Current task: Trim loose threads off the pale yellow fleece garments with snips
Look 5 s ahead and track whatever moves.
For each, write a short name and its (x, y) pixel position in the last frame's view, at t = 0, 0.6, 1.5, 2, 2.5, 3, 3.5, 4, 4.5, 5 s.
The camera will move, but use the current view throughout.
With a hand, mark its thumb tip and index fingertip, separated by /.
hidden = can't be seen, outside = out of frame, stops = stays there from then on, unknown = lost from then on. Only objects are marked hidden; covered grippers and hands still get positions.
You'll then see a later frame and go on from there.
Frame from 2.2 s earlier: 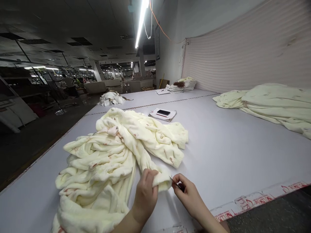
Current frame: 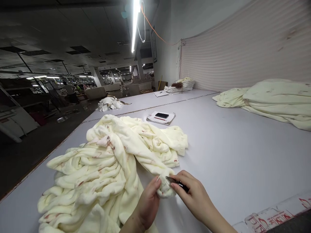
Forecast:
black thread snips: (178, 183) (207, 172) (177, 167) (160, 153) (184, 187) (203, 213) (187, 196) (186, 197) (183, 216) (183, 213)
pale yellow fleece garment: (138, 149) (137, 151) (129, 163) (120, 198) stops
pale yellow fleece garment: (159, 144) (159, 144) (159, 144) (148, 151) (157, 179) (157, 184) (154, 180) (148, 187) (146, 189) (146, 190)
left hand: (160, 178)/(168, 173) (168, 189)/(171, 189) (161, 231)/(166, 230) (144, 191)/(147, 189) outside/(160, 202) (156, 200)/(154, 191) (174, 224)/(172, 210) (165, 222)/(172, 221) (157, 208)/(164, 194) (159, 209)/(165, 197)
right hand: (174, 183)/(169, 180) (193, 169)/(192, 178) (171, 166)/(173, 169) (163, 153)/(158, 152) (182, 188)/(180, 183) (202, 218)/(192, 200) (182, 195)/(177, 195) (180, 195)/(178, 194) (179, 220)/(172, 206) (177, 214)/(171, 207)

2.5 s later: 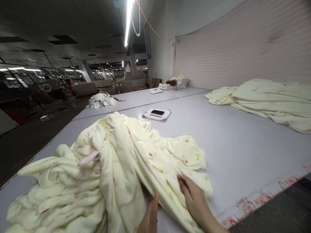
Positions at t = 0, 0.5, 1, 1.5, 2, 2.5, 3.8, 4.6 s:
black thread snips: (183, 181) (201, 202) (186, 188) (187, 189) (186, 207) (185, 204) (184, 201) (183, 215)
pale yellow fleece garment: (158, 175) (158, 179) (155, 176) (153, 182) (151, 184) (151, 185) (153, 187) (152, 190)
left hand: (167, 230)/(159, 197) (156, 195)/(153, 187) (176, 215)/(173, 202) (168, 215)/(175, 213) (159, 202)/(166, 189) (161, 203)/(167, 191) (169, 221)/(173, 226) (163, 209)/(171, 201)
right hand: (181, 181)/(178, 177) (200, 207)/(190, 192) (182, 188)/(177, 188) (182, 188)/(179, 187) (182, 211)/(173, 199) (180, 206)/(173, 200) (180, 202)/(180, 204) (183, 218)/(176, 210)

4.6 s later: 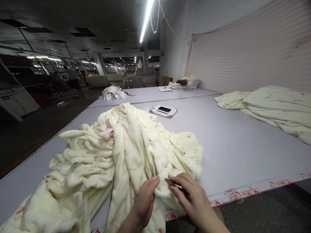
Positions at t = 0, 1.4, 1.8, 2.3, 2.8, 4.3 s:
black thread snips: (175, 185) (186, 179) (183, 180) (185, 177) (174, 177) (174, 175)
left hand: (160, 177)/(167, 174) (162, 180)/(162, 177) (164, 186)/(163, 178) (164, 180)/(166, 177) (158, 174)/(163, 172) (165, 191)/(163, 179)
right hand: (175, 186)/(170, 181) (177, 177)/(178, 179) (177, 179)/(172, 173) (177, 175)/(179, 178) (173, 177)/(174, 178) (177, 190)/(176, 174)

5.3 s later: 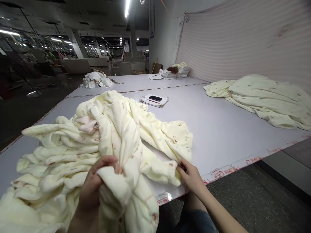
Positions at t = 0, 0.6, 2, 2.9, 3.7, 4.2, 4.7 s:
black thread snips: (181, 165) (176, 171) (174, 168) (167, 182) (173, 170) (170, 170) (172, 173)
left hand: (115, 173)/(118, 161) (154, 170)/(151, 158) (155, 165)/(153, 159) (150, 175)/(154, 166) (155, 164)/(158, 163) (156, 164)/(160, 159) (162, 167)/(160, 154)
right hand: (177, 168)/(175, 169) (170, 170)/(169, 168) (168, 166)/(168, 167) (171, 178)/(164, 172) (168, 170)/(166, 165) (169, 171)/(165, 163) (172, 174)/(168, 166)

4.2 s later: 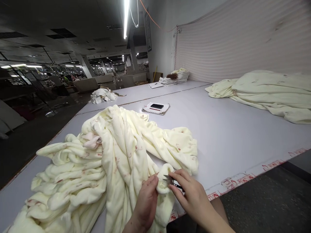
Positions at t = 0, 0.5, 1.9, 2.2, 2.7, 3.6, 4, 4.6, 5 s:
black thread snips: (174, 183) (177, 186) (199, 164) (200, 157) (195, 163) (189, 172) (186, 175) stops
pale yellow fleece garment: (138, 163) (138, 163) (129, 159) stops
pale yellow fleece garment: (169, 150) (169, 150) (163, 147) (165, 149) (161, 146) (160, 151) (159, 151) (159, 154) (160, 154)
left hand: (158, 176)/(163, 171) (164, 180)/(163, 165) (159, 211)/(167, 206) (182, 186)/(181, 177) (180, 167)/(174, 154) (170, 175)/(168, 166) (166, 177)/(167, 166) (169, 180)/(170, 172) (170, 180)/(172, 172)
right hand: (173, 183)/(169, 175) (177, 187)/(172, 178) (193, 165)/(188, 160) (193, 157)/(189, 159) (191, 163)/(187, 156) (188, 176)/(185, 166) (186, 178)/(183, 174) (183, 176)/(178, 173) (184, 177)/(179, 173)

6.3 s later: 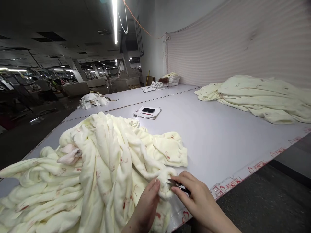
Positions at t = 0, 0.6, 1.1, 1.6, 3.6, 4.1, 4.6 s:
black thread snips: (178, 186) (183, 179) (188, 156) (182, 171) (184, 158) (184, 138) (181, 168)
pale yellow fleece garment: (147, 163) (147, 162) (151, 152) (147, 157) (141, 169) (138, 165) (138, 165)
pale yellow fleece garment: hidden hidden (170, 139) (170, 139) (170, 139) (163, 144) (157, 153)
left hand: (159, 179)/(168, 174) (161, 185)/(168, 186) (171, 191)/(170, 188) (162, 175)/(166, 165) (169, 201)/(168, 204) (171, 184)/(171, 172) (163, 173)/(163, 166)
right hand: (175, 186)/(170, 180) (177, 176)/(173, 174) (184, 157)/(184, 161) (177, 172)/(174, 169) (182, 159)/(178, 153) (180, 141)/(181, 147) (178, 168)/(172, 165)

